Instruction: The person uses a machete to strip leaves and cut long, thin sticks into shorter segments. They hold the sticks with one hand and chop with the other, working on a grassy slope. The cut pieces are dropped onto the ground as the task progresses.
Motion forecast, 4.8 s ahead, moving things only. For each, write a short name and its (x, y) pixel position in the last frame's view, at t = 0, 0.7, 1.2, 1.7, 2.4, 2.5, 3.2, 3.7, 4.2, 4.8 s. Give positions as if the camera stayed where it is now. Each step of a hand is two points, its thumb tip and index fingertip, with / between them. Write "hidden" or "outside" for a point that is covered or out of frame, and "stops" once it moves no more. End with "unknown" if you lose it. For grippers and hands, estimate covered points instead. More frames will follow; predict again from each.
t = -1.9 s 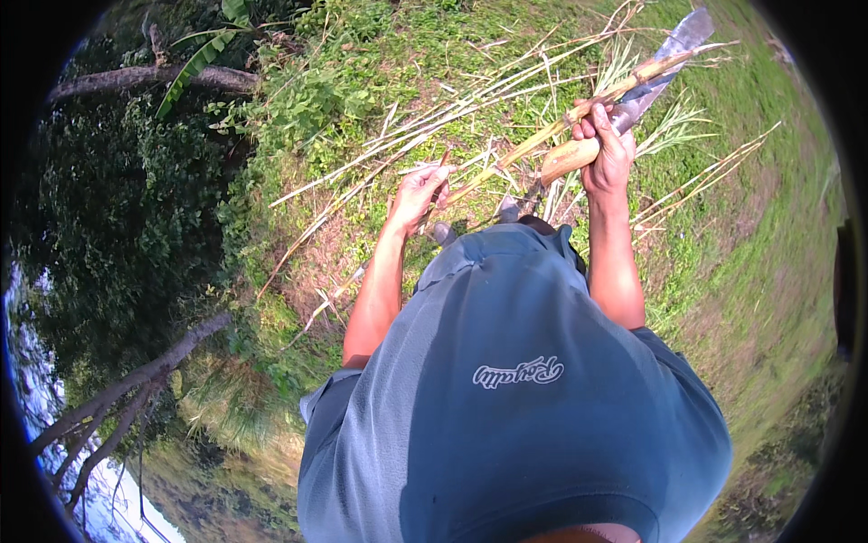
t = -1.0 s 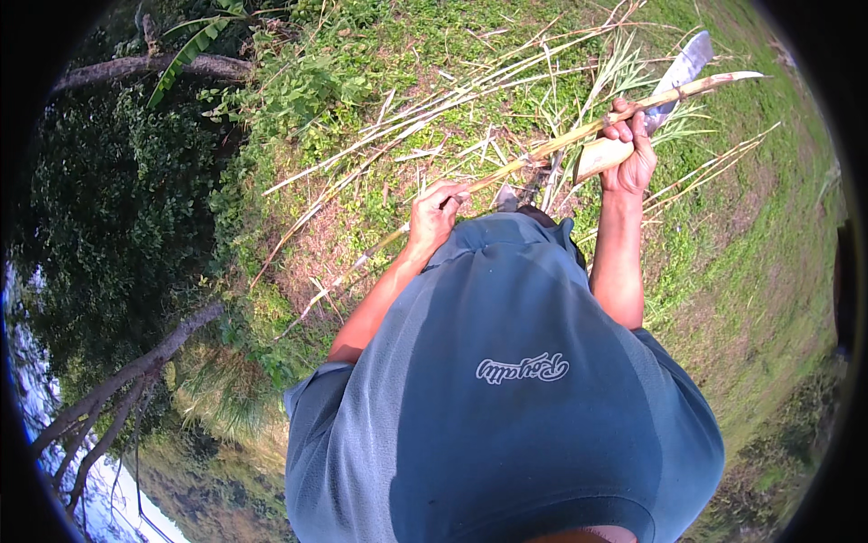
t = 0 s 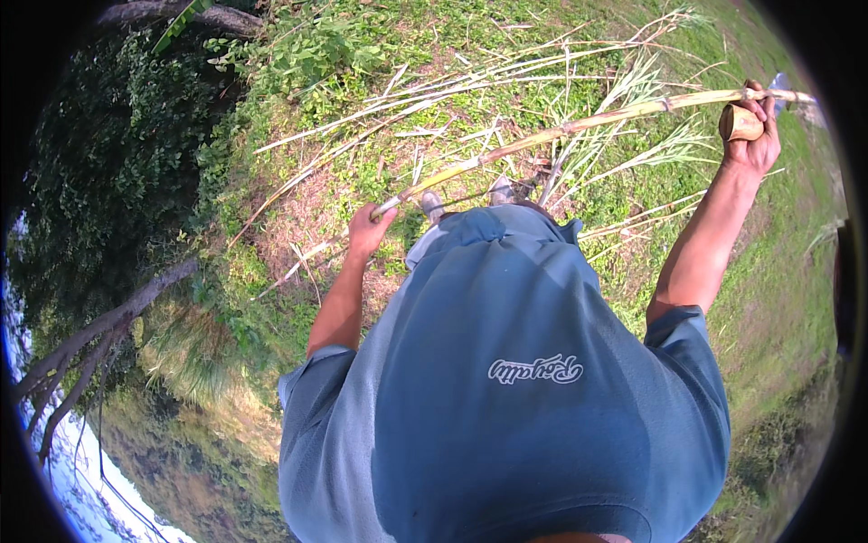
machete with wooden handle: (759, 109) (717, 158) (760, 152) (786, 165) (659, 153) (657, 148) (715, 206) (667, 226) (613, 192) (620, 218)
long stripped cane stalk: (522, 144) (565, 130) (597, 128) (584, 93) outside outside outside (487, 91) (502, 157) (509, 169)
left hand: (395, 213)/(379, 220) (478, 179)/(468, 175) (464, 203)/(454, 204) (454, 191)/(438, 200) unknown
right hand: (770, 105)/(762, 91) (685, 125)/(683, 136) (746, 125)/(734, 120) unknown

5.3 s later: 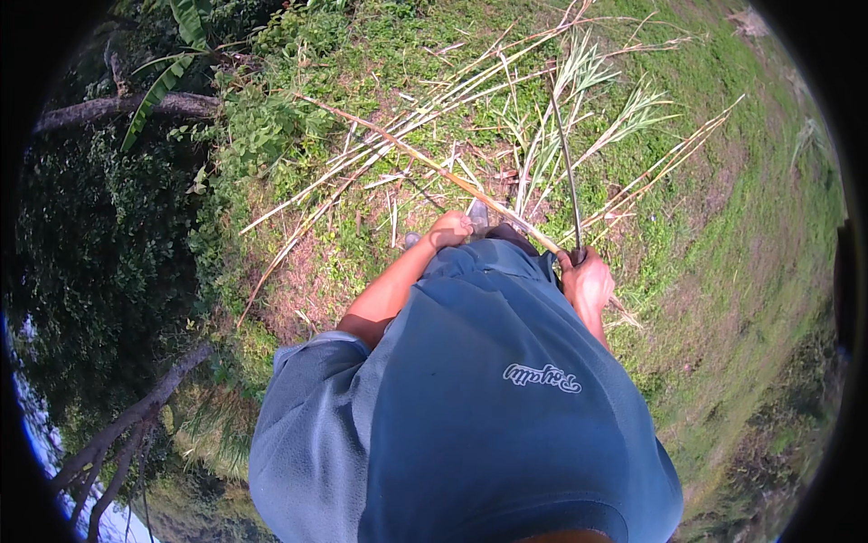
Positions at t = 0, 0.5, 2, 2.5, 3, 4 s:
machete with wooden handle: (570, 183) (604, 229) (683, 278) (646, 233) (522, 193) (516, 206)
long stripped cane stalk: (468, 187) (468, 177) (674, 219) (635, 220) (608, 228) (608, 228)
bunch of leafy cane tops: (559, 109) (559, 109) (559, 109) (559, 109) (559, 109) (535, 170)
left hand: (467, 215)/(465, 217) (472, 175)/(481, 180) (366, 228)/(367, 232) (385, 226)/(386, 229) (378, 304)/(374, 313) (380, 289)/(373, 298)
right hand: (562, 254)/(580, 262) (586, 293)/(596, 301) (661, 259)/(653, 265) (630, 236)/(633, 246) (507, 214)/(528, 217) (511, 203)/(519, 208)

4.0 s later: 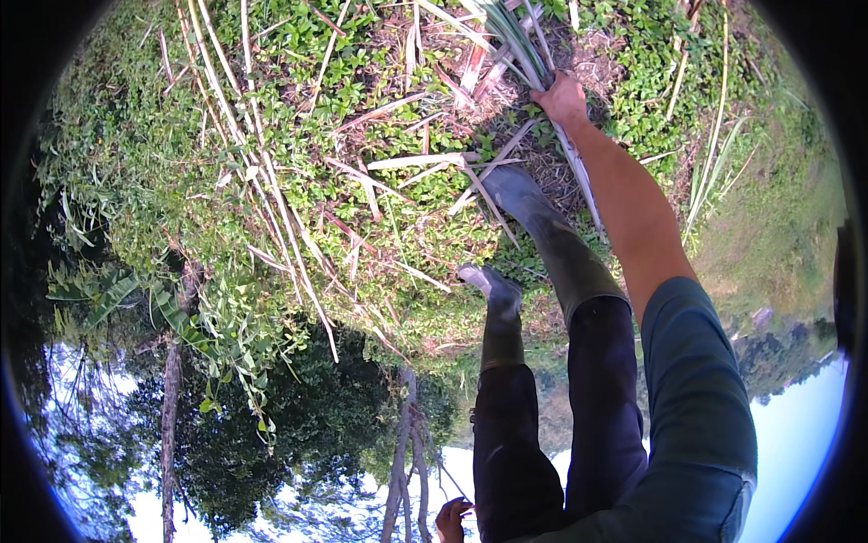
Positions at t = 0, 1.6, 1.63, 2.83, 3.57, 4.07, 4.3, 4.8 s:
machete with wooden handle: (545, 88) (703, 505) (701, 512) (729, 383) outside outside hidden (796, 441)
bunch of leafy cane tops: (513, 34) outside outside (730, 166) stops
single leafy cane top: (572, 14) (572, 14) (572, 14) (572, 14) outside hidden hidden hidden
left hand: (460, 505)/(462, 499) (385, 460)/(387, 448) (393, 461)/(394, 451) outside (459, 441)/(461, 444) (455, 458)/(457, 452) (425, 508)/(434, 491) unknown
right hand: (532, 97)/(553, 82) (690, 518)/(689, 517) (692, 514)/(690, 514) (712, 402)/(713, 392) outside (726, 51)/(732, 60) unknown

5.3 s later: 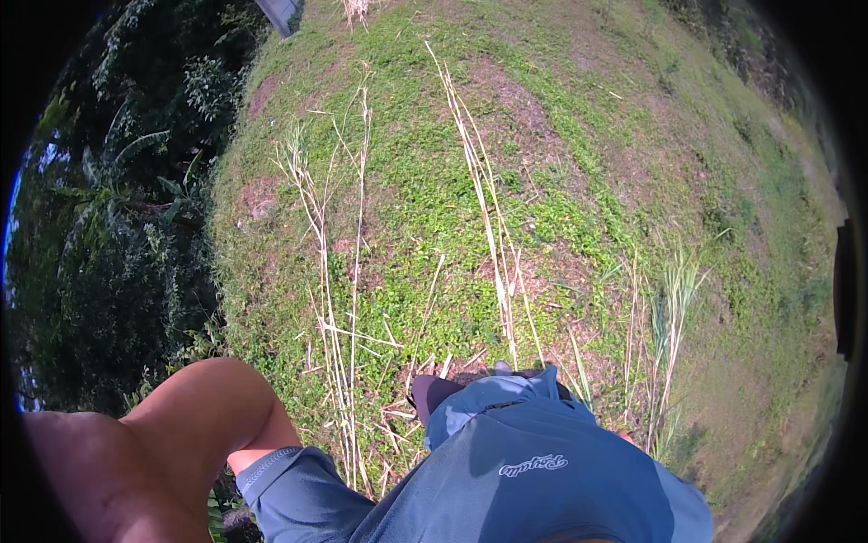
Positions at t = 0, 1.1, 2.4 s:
right hand: (619, 414)/(621, 427) (623, 389)/(630, 388) (584, 368)/(591, 365)

